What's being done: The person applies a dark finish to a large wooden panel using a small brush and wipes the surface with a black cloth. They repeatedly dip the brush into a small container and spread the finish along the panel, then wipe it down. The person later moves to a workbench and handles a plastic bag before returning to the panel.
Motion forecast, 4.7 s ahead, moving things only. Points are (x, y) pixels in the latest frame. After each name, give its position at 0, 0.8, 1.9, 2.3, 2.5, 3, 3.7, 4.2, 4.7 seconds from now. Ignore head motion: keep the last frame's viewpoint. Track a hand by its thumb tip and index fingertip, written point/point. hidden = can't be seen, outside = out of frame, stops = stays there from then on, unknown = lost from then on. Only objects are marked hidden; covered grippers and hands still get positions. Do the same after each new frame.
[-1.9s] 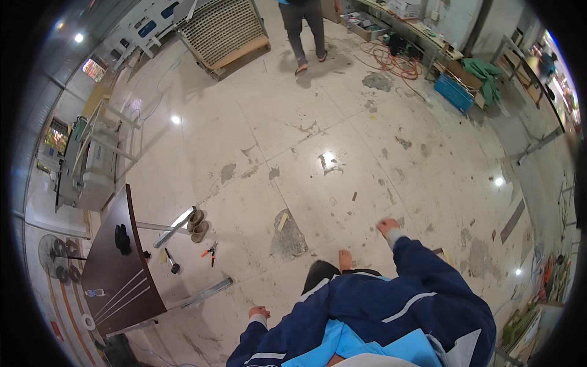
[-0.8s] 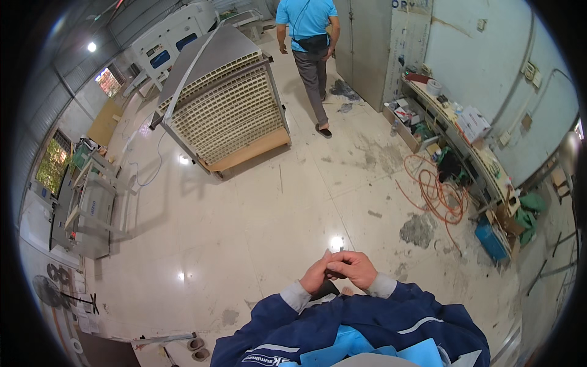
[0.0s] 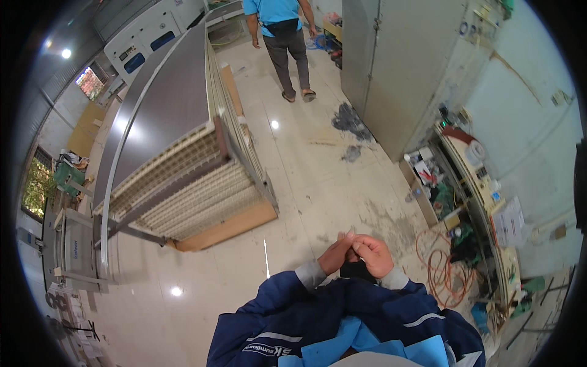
left hand: (350, 232)/(361, 252) (275, 66)/(286, 70) (258, 24)/(265, 27) (257, 19)/(261, 21) (250, 15)/(255, 17) (245, 12)/(249, 14) (228, 14)/(231, 16) (218, 12)/(217, 15) (209, 21)/(205, 24)
right hand: (356, 245)/(348, 248) (278, 65)/(279, 70) (259, 21)/(258, 24) (257, 16)/(257, 19) (251, 13)/(251, 15) (245, 10)/(245, 12) (237, 9)/(236, 11) (240, 8)/(240, 10) (244, 11)/(248, 12)

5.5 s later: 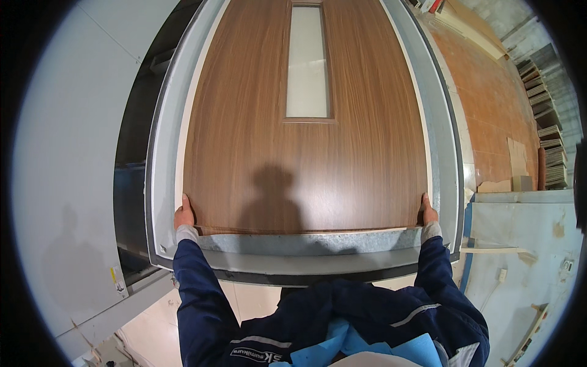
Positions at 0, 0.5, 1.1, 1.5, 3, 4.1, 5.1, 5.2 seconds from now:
brown wooden door panel with window: (308, 69) (309, 69) (312, 67) (312, 68) (312, 61) (308, 56) (318, 57) (320, 56)
left hand: (184, 193)/(184, 208) (182, 196)/(187, 214) (187, 197)/(190, 216) (183, 202)/(190, 214) (177, 220)/(186, 211) (169, 221)/(180, 213) (180, 229)/(190, 220) (183, 232)/(193, 223)
right hand: (425, 193)/(424, 208) (429, 192)/(424, 210) (431, 192)/(426, 209) (431, 192)/(425, 208) (436, 194)/(431, 208) (445, 200)/(441, 209) (459, 203)/(454, 217) (465, 204)/(457, 217)

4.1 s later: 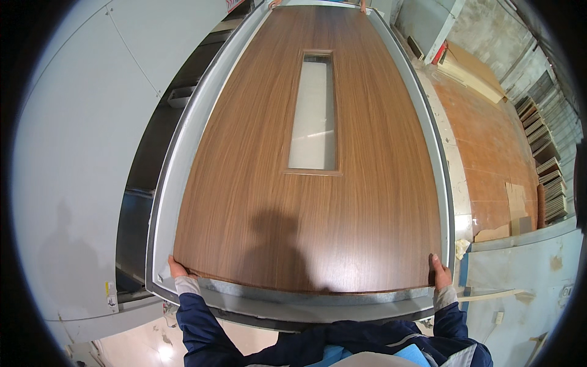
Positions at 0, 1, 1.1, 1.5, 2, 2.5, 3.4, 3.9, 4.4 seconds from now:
brown wooden door panel with window: (315, 117) (325, 119) (326, 119) (332, 118) (339, 121) (339, 119) (343, 94) (414, 112) (456, 138)
left hand: (169, 254)/(181, 248) (179, 263)/(190, 256) (182, 266)/(192, 259) (191, 272)/(201, 264) (198, 276)/(208, 268) (177, 274)/(187, 265) unknown
right hand: (435, 256)/(432, 264) (448, 258)/(443, 271) (454, 258)/(447, 270) (473, 260)/(462, 266) (472, 262)/(464, 270) (461, 265)/(452, 278) (385, 265)/(372, 273) (384, 268)/(368, 271) (375, 267)/(359, 271)

